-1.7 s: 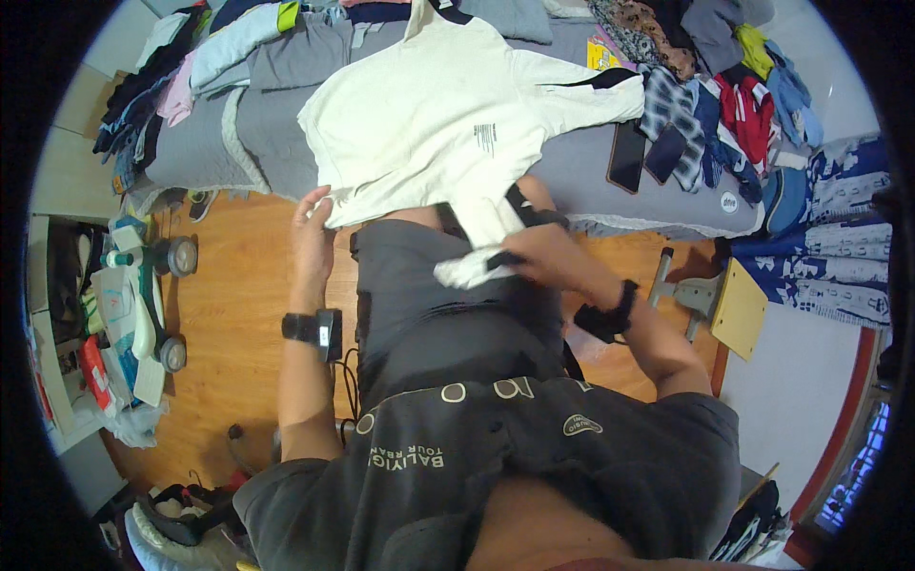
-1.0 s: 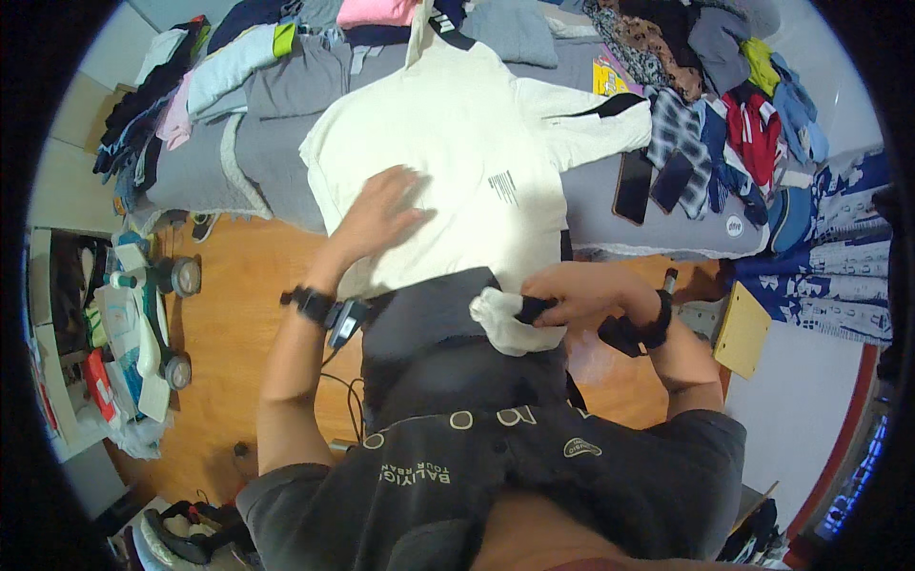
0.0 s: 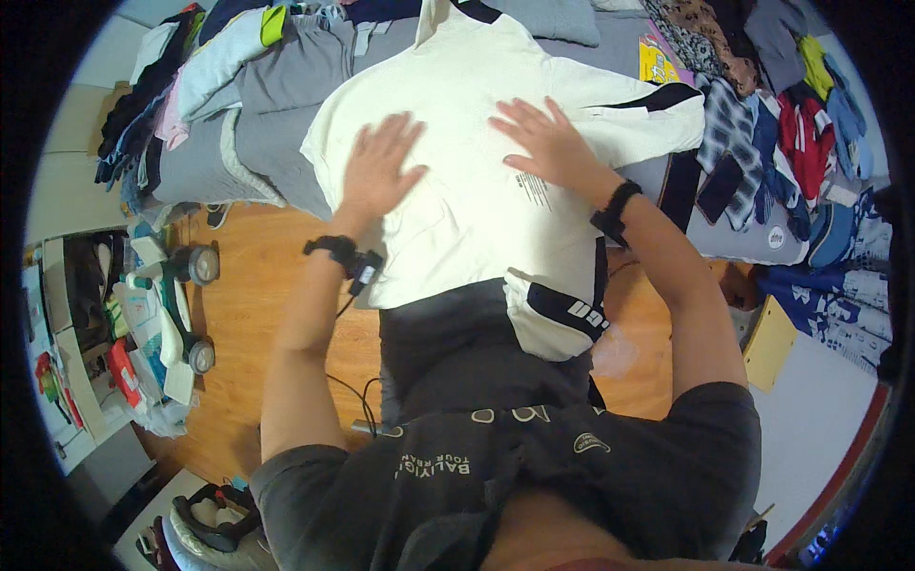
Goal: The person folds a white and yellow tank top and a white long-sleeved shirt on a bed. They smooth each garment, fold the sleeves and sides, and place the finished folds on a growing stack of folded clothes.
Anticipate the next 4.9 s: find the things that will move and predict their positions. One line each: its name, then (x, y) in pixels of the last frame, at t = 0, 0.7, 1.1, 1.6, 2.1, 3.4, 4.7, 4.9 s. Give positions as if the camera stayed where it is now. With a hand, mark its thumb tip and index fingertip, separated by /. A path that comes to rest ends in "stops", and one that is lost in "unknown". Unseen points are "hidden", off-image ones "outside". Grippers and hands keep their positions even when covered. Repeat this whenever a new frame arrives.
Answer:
white hoodie with black trim: (465, 171) (482, 158) (503, 160) (519, 156) (505, 157) (492, 137) (507, 136) (514, 138)
left hand: (419, 166)/(414, 126) (457, 6)/outside (439, 15)/outside (506, 22)/outside outside (365, 55)/(340, 47) (542, 330)/(588, 302) (550, 316)/(577, 299)
right hand: (512, 155)/(497, 119) (575, 80)/(590, 79) (638, 100)/(648, 99) outside/(508, 1) outside (598, 34)/(609, 31) (673, 111)/(708, 113) (699, 114)/(719, 106)

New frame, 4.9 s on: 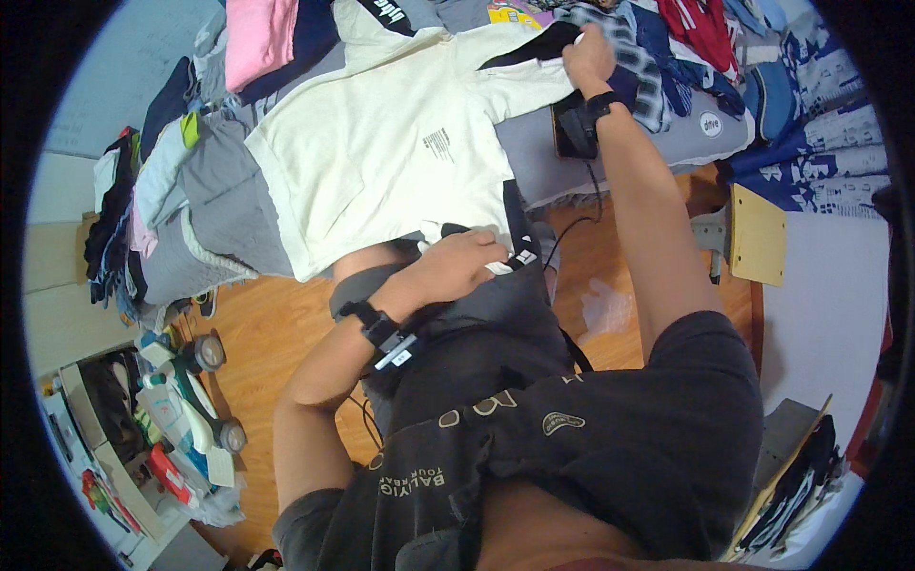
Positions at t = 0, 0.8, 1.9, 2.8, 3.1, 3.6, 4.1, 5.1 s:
white hoodie with black trim: (397, 143) (398, 158) (392, 160) (387, 178) (381, 183) (412, 143) (408, 150) (386, 155)
left hand: (486, 283)/(505, 258) (500, 302)/(525, 260) (476, 296)/(499, 271) (484, 373)/(497, 360) (484, 367)/(500, 347) (421, 63)/(420, 57) (410, 62)/(401, 61) (452, 173)/(429, 120)
right hand: (571, 44)/(588, 27) (590, 47)/(594, 38) (520, 141)/(518, 137) (484, 281)/(466, 265) (480, 277)/(463, 260) (496, 141)/(468, 154) (491, 163)/(483, 179) (428, 75)/(439, 53)

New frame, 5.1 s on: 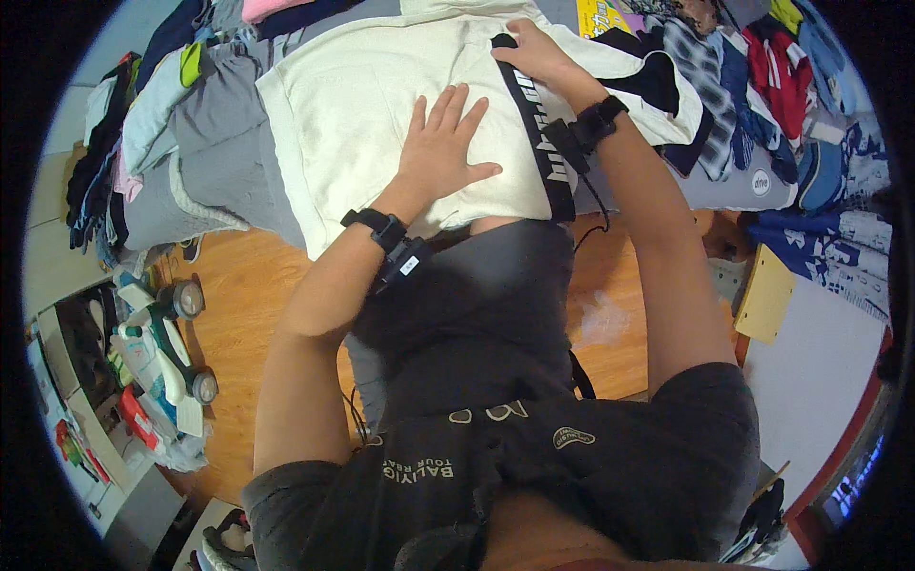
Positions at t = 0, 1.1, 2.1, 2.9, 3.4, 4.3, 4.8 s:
white hoodie with black trim: (422, 126) (422, 123) (422, 123) (422, 123) (445, 115) (428, 99) (436, 103)
left hand: (495, 166)/(484, 100) (476, 160)/(486, 113) (365, 249)/(364, 233) outside outside outside (440, 121)/(496, 123)
right hand: (491, 45)/(507, 23) (484, 111)/(489, 75) (453, 121)/(460, 99) (453, 90)/(451, 50) (452, 89)/(451, 50) outside outside

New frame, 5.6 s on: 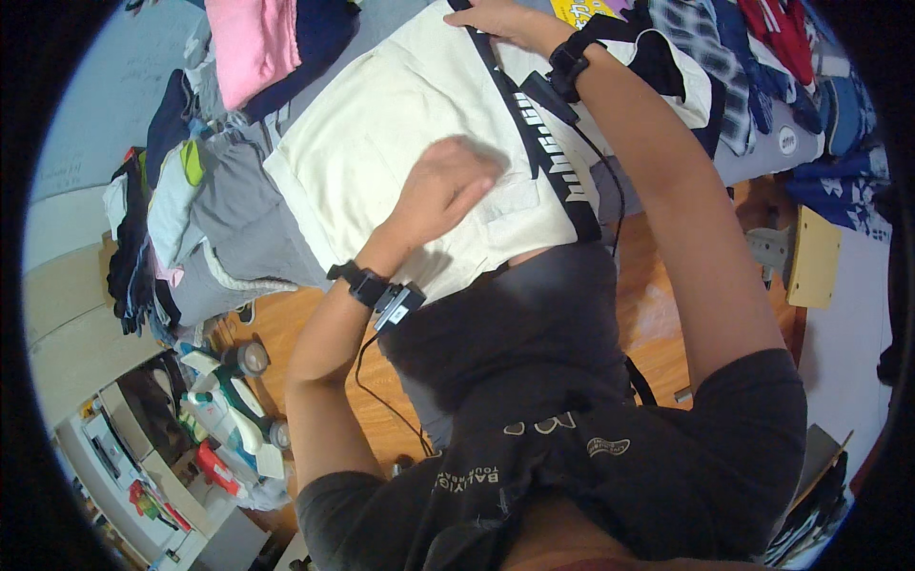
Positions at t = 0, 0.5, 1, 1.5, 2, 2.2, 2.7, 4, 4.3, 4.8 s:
white hoodie with black trim: (422, 157) (437, 156) (443, 154) (444, 158) (439, 159) (439, 159) (439, 159) (425, 171) (418, 197) (422, 175)
left hand: (495, 192)/(495, 172) (427, 105)/(410, 100) (439, 122)/(405, 106) (467, 171)/(461, 153) (477, 120)/(475, 80) (464, 70)/(457, 36) (509, 121)/(502, 89) (541, 200)/(540, 150) (390, 128)/(441, 112) (415, 89)/(416, 110)
right hand: (441, 20)/(459, 8) (455, 23)/(469, 24) (474, 44)/(494, 34) (522, 135)/(539, 91) (483, 169)/(485, 115) (484, 179)/(470, 136) (483, 181)/(471, 152) (670, 39)/(690, 43) (422, 179)/(423, 139) (513, 155)/(518, 136)

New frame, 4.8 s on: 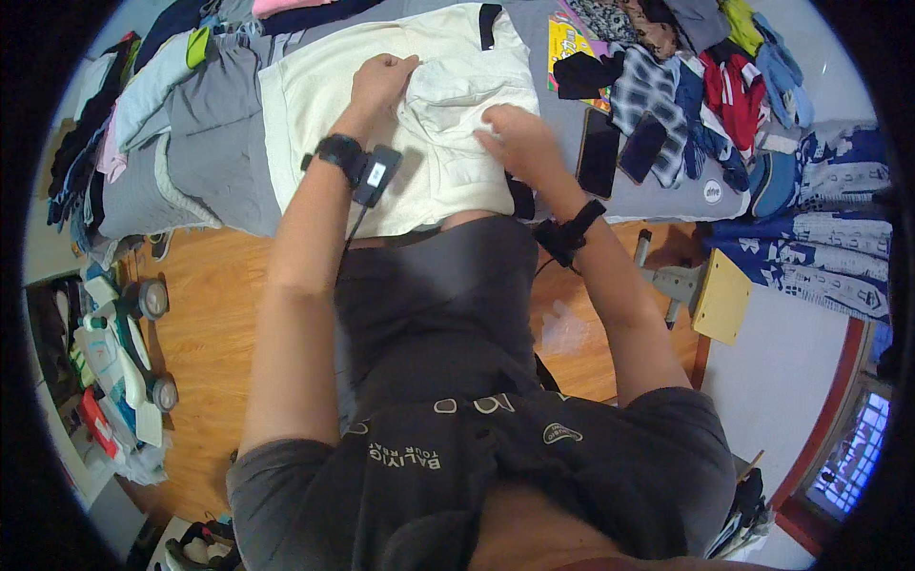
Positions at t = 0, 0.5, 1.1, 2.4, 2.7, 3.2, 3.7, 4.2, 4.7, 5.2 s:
white hoodie with black trim: (400, 121) (403, 127) (398, 128) (408, 122) (400, 126) (400, 126) (400, 126) (387, 127) (392, 130) (449, 104)
left hand: (418, 57)/(407, 77) (393, 79)/(388, 98) (379, 99)/(375, 82) (447, 53)/(454, 39) (448, 111)/(425, 69) (456, 79)/(456, 49) (426, 110)/(425, 77) (283, 178)/(262, 178) (296, 158)/(282, 148) (486, 68)/(475, 26)
right hand: (479, 131)/(489, 118) (409, 109)/(427, 91) (423, 122)/(415, 92) (471, 112)/(478, 102) (464, 101)/(473, 66) (441, 118)/(453, 80) (451, 147)/(464, 99) (415, 85)/(416, 50) (390, 112)/(387, 72) (413, 133)/(418, 95)

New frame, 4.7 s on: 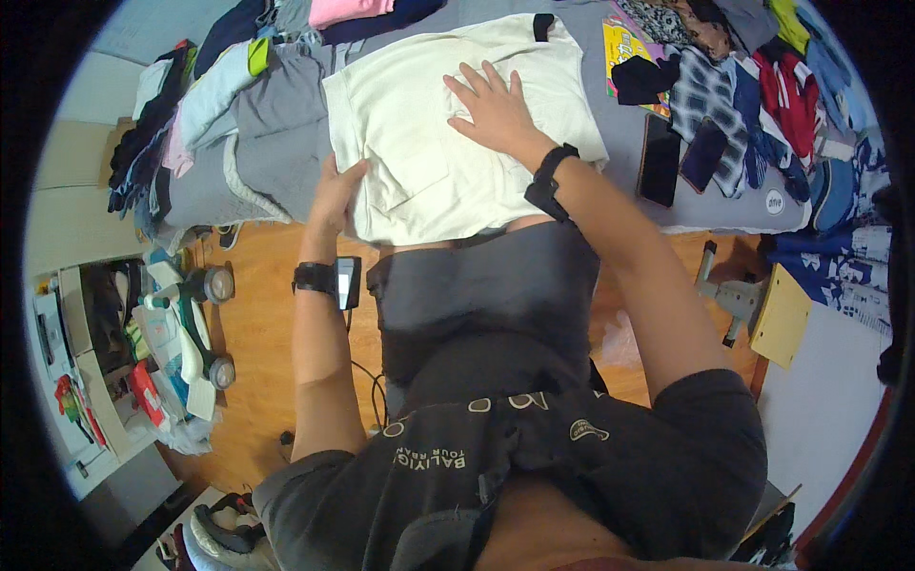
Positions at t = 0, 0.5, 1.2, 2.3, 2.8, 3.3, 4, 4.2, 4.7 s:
white hoodie with black trim: (457, 136) (511, 110) (519, 112) (517, 117) (517, 117) (512, 112) (509, 201) (509, 209) (512, 212)
left hand: (364, 161)/(351, 151) (544, 75)/(530, 33) (575, 190)/(589, 173) (555, 208)/(566, 167) (529, 224)/(537, 199) (487, 196)/(454, 169) (468, 304)/(479, 275) (467, 317)/(480, 292) (454, 295)/(474, 282)
right hand: (454, 118)/(449, 79) (478, 139)/(481, 101) (519, 225)/(517, 195) (498, 43)/(488, 16) (564, 70)/(581, 38) (556, 155)/(590, 146) (551, 270)/(572, 233) (556, 278)/(591, 232) (570, 283)/(561, 259)

